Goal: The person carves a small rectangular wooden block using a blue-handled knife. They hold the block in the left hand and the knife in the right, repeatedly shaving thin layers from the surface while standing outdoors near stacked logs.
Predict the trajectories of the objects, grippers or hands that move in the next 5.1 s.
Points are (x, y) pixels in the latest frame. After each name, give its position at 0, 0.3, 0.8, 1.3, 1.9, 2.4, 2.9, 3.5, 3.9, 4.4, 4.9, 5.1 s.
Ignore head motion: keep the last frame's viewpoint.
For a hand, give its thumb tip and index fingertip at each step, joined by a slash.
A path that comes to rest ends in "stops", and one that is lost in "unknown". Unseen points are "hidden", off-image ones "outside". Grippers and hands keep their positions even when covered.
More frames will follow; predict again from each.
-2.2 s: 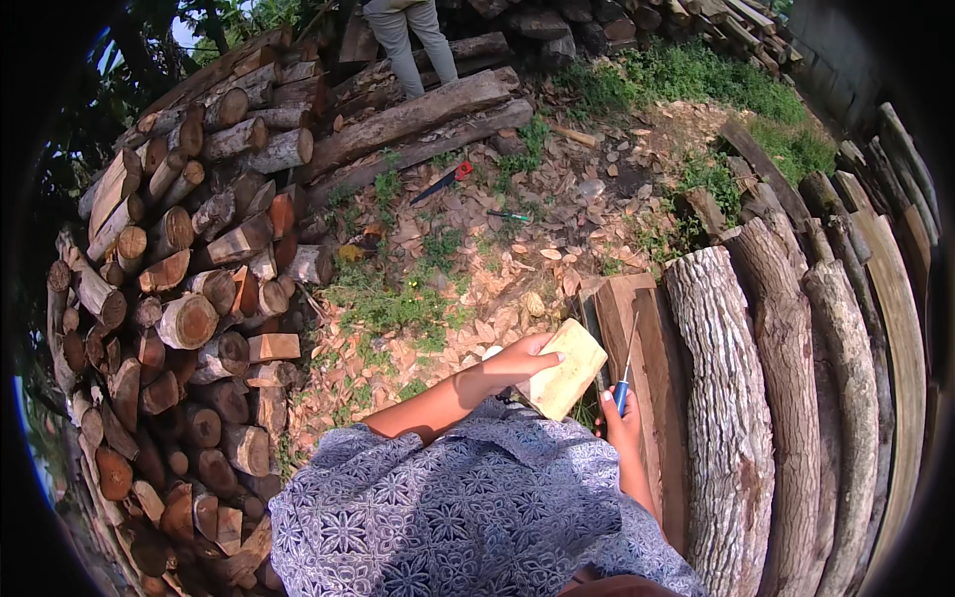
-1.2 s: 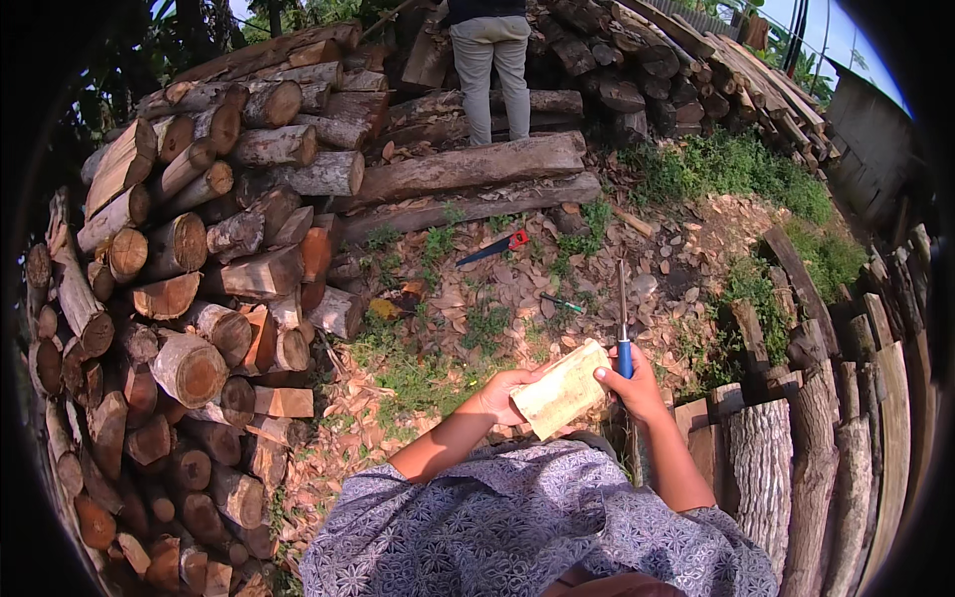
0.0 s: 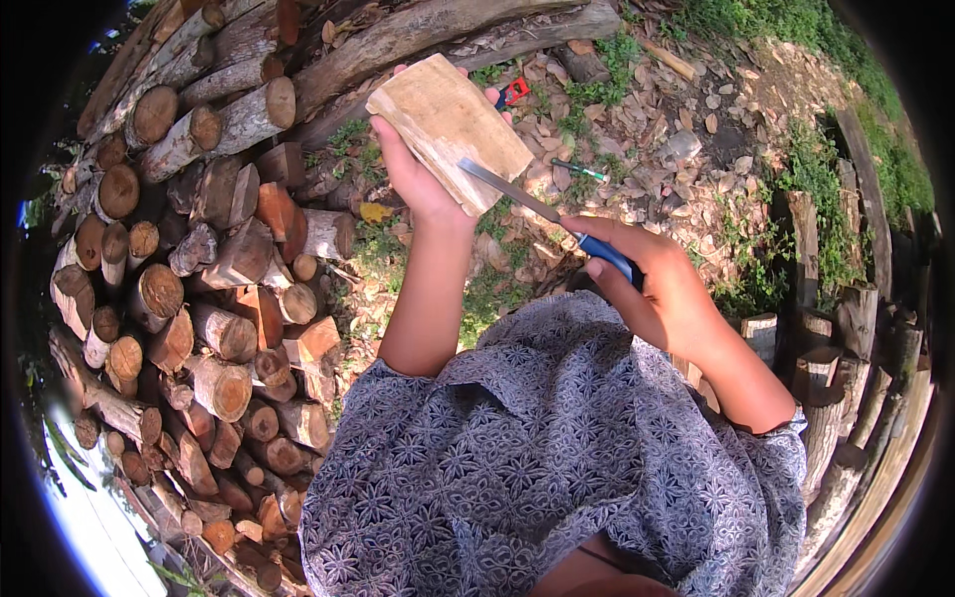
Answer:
small rectangular wooden block: (451, 133) (497, 75) outside (680, 2) (703, 8) outside (704, 23) (694, 28) (695, 30) stops
blue-handled chisel knife: (560, 222) (598, 139) (663, 65) (649, 65) (634, 71) (632, 57) (640, 61) (635, 57) (630, 71) stops
left hand: (363, 128)/(415, 71) (411, 58)/(470, 15) outside outside outside/(754, 4) outside/(763, 0) outside/(756, 30) outside/(743, 30) outside/(742, 24) outside/(747, 35) outside/(733, 21) outside/(739, 25)
right hand: (601, 265)/(573, 220) (634, 184)/(613, 149) (675, 108)/(672, 75) (624, 95)/(654, 69) (631, 59)/(624, 62) (643, 49)/(614, 54) (649, 52)/(620, 64) (647, 52)/(616, 63) (640, 63)/(611, 78) (637, 62)/(605, 78) (643, 60)/(614, 74) (643, 60)/(613, 77)

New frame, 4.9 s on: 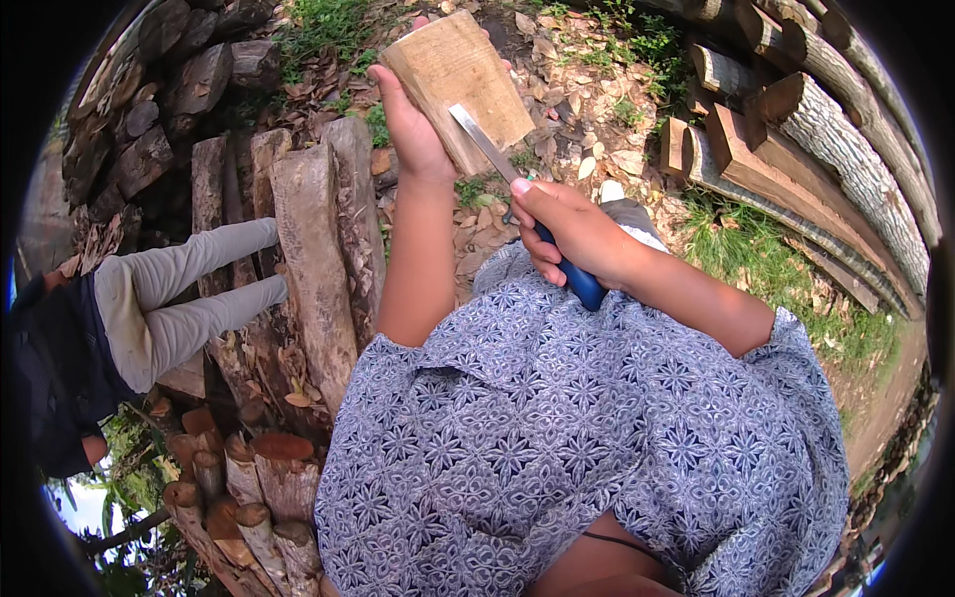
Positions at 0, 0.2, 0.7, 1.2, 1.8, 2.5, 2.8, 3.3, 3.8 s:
small rectangular wooden block: (458, 91) (461, 91) (468, 87) (533, 121) (477, 114) (524, 156) (505, 146) (501, 138) (539, 137)
blue-handled chisel knife: (527, 199) (530, 200) (529, 199) (555, 155) (576, 203) (575, 172) (592, 201) (590, 195) (621, 128)
left hand: (369, 74)/(431, 25) (376, 65)/(438, 18) (385, 58)/(444, 17) (458, 89)/(509, 57) (405, 89)/(474, 64) (461, 119)/(517, 108) (452, 110)/(506, 100) (453, 99)/(497, 92) (472, 101)/(525, 81)
right hand: (518, 180)/(532, 223) (519, 182)/(536, 226) (521, 184)/(536, 227) (552, 151)/(553, 201) (558, 197)/(529, 152) (554, 157)/(529, 139) (568, 176)/(540, 154) (571, 175)/(540, 148) (597, 102)/(568, 77)

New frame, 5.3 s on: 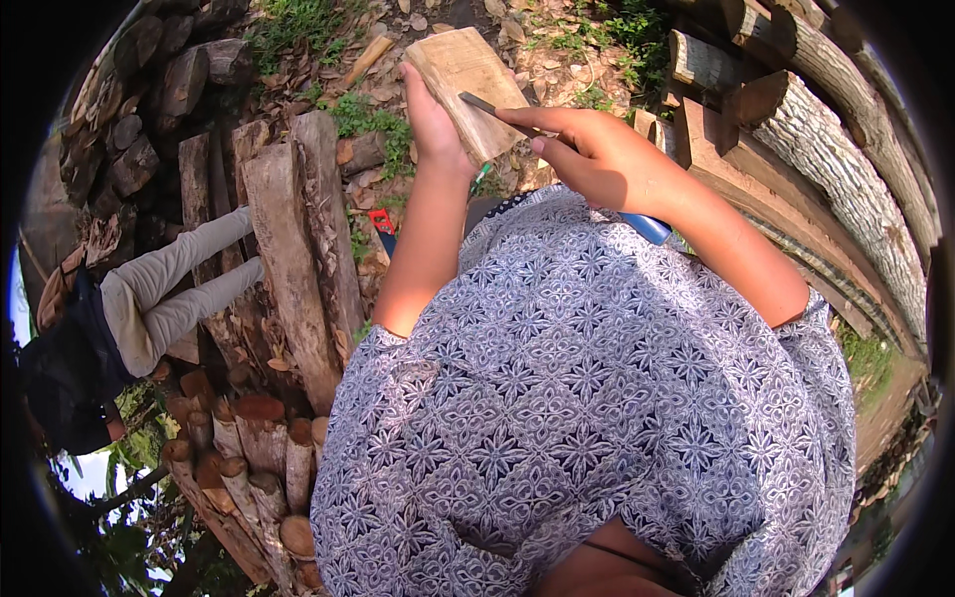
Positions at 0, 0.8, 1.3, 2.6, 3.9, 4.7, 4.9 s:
small rectangular wooden block: (470, 94) (474, 92) (505, 118) (499, 126) (514, 118) (530, 124) (565, 130)
blue-handled chisel knife: (563, 158) (551, 161) (584, 165) (565, 184) (575, 177) (682, 157) (673, 219)
left hand: (400, 67)/(473, 41) (420, 59)/(484, 48) (444, 81)/(505, 68) (443, 84)/(515, 77) (454, 77)/(524, 69) (483, 82)/(551, 78) (538, 87)/(589, 93)
right hand: (542, 146)/(505, 116) (527, 126)/(499, 96) (561, 142)/(525, 117) (549, 165)/(516, 138) (562, 156)/(531, 127) (685, 125)/(685, 99) (677, 195)/(689, 175)

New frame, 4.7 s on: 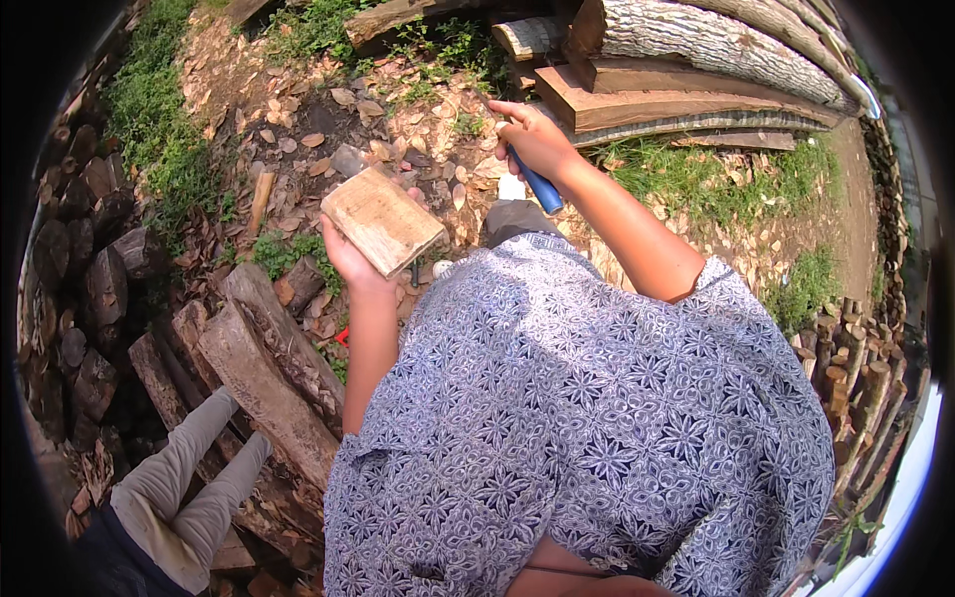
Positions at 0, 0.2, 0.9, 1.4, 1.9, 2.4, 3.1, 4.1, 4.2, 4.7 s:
small rectangular wooden block: (382, 221) (413, 206) (567, 69) (618, 6) (624, 40) (609, 45) (602, 14) outside outside (634, 1)
blue-handled chisel knife: (518, 158) (554, 210) (629, 144) (645, 169) (590, 121) (606, 137) (620, 158) (626, 168) (622, 163) (558, 107)
left hand: (325, 211)/(376, 171) (370, 186)/(414, 161) (568, 60)/(562, 57) (616, 2)/outside (619, 26)/(618, 31) (605, 30)/(603, 32) outside (612, 2)/outside (614, 17)/(631, 2) (624, 23)/(640, 10)
right hand: (500, 131)/(491, 107) (542, 189)/(545, 163) (628, 129)/(627, 123) (651, 151)/(655, 160) (603, 107)/(607, 121) (619, 120)/(618, 137) (632, 139)/(627, 150) (639, 153)/(636, 159) (634, 147)/(633, 157) (574, 93)/(571, 104)

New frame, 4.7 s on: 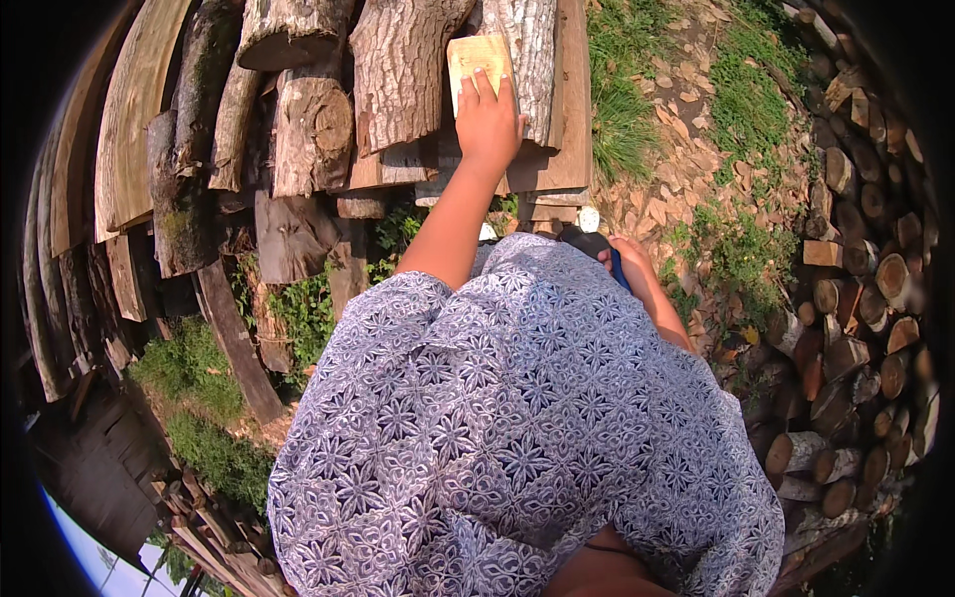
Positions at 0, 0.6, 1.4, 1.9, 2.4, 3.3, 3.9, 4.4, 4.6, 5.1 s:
blue-handled chisel knife: (615, 260) (518, 175) (503, 164) (498, 155) (496, 145) (491, 150) (490, 138) (483, 134) (487, 133) (493, 118)
left hand: (525, 111)/(505, 76) (546, 150)/(524, 159) (525, 141)/(504, 151) (523, 131)/(500, 142) (521, 119)/(498, 129) (520, 125)/(496, 135) (517, 111)/(496, 126) (511, 108)/(492, 123) (514, 109)/(492, 122) (519, 92)/(499, 106)
right hand: (609, 237)/(605, 229) (510, 186)/(508, 164) (494, 169)/(488, 162) (490, 165)/(485, 151) (487, 152)/(480, 146) (482, 157)/(477, 151) (482, 150)/(481, 133) (474, 145)/(469, 136) (476, 145)/(471, 133) (484, 127)/(478, 120)

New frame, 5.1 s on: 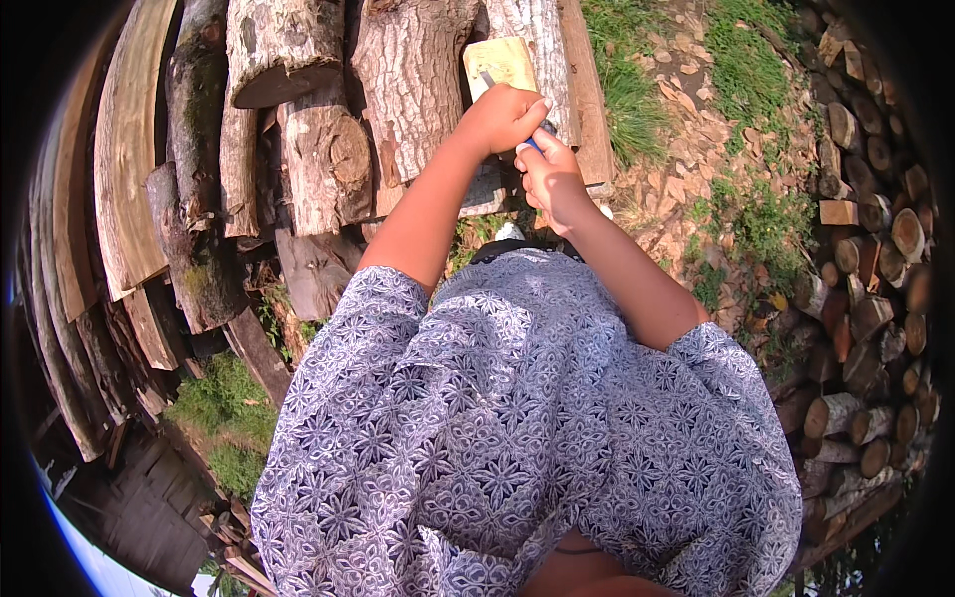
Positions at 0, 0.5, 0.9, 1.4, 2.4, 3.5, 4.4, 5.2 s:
blue-handled chisel knife: (525, 134) (541, 168) (533, 132) (521, 155) stops
left hand: (549, 104)/(527, 119) (560, 138)/(554, 141) (547, 85)/(536, 109) (538, 108)/(519, 134) (532, 91)/(515, 116) (542, 114)/(529, 143) (537, 99)/(522, 123) (541, 105)/(526, 130)
right hand: (519, 146)/(511, 138) (545, 189)/(546, 158) (535, 151)/(539, 121) (517, 178)/(523, 142) (512, 167)/(520, 137) (519, 165)/(504, 153) (520, 144)/(505, 139) (523, 152)/(507, 143)

